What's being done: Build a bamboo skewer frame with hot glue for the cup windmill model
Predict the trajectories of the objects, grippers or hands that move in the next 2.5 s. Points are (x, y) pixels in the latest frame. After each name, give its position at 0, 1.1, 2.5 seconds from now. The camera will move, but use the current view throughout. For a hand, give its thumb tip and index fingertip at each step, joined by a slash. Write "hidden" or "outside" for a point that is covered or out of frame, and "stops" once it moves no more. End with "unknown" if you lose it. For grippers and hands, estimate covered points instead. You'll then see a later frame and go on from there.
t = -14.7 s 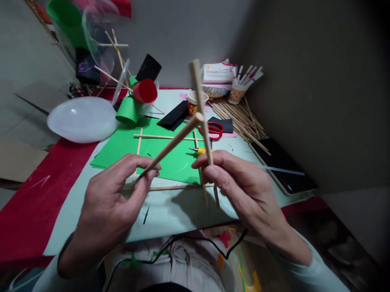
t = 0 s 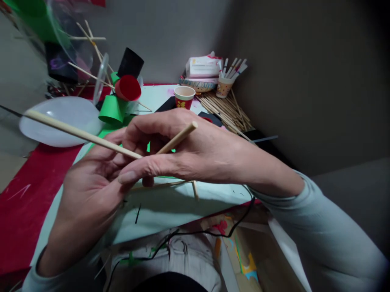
bamboo skewer: (168, 147) (162, 144) (138, 150)
bamboo skewer: hidden (125, 149) (113, 148)
left hand: (159, 165)/(151, 141) (149, 155)/(158, 161) (125, 201)/(127, 185)

